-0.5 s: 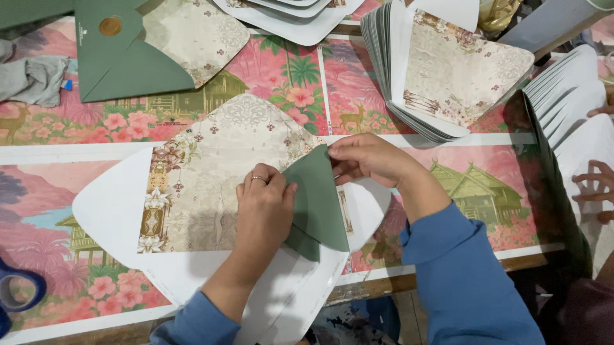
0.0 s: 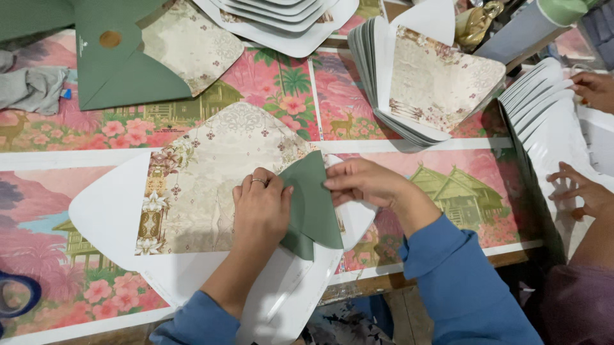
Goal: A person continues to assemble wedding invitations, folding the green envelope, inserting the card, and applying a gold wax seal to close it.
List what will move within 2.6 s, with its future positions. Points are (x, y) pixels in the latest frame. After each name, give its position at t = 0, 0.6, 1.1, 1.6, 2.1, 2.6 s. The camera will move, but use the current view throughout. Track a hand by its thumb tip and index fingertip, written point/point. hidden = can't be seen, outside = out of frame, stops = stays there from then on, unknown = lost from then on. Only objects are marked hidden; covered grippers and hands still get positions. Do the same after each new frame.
green envelope with floral lining: (225, 205) (227, 204) (220, 209) (198, 211) (192, 210) (191, 211)
green envelope with floral lining: hidden hidden (338, 200) (326, 192) (307, 185) (306, 196)
left hand: (290, 194)/(279, 198) (291, 192)/(279, 200) (324, 216)/(332, 216) (331, 229)/(337, 212) (313, 224)/(313, 224) (293, 191)/(279, 201)
right hand: (324, 190)/(322, 190) (333, 241)/(339, 244) (351, 193)/(360, 173) (387, 164)/(373, 156) (333, 164)/(325, 141) (326, 157)/(319, 160)

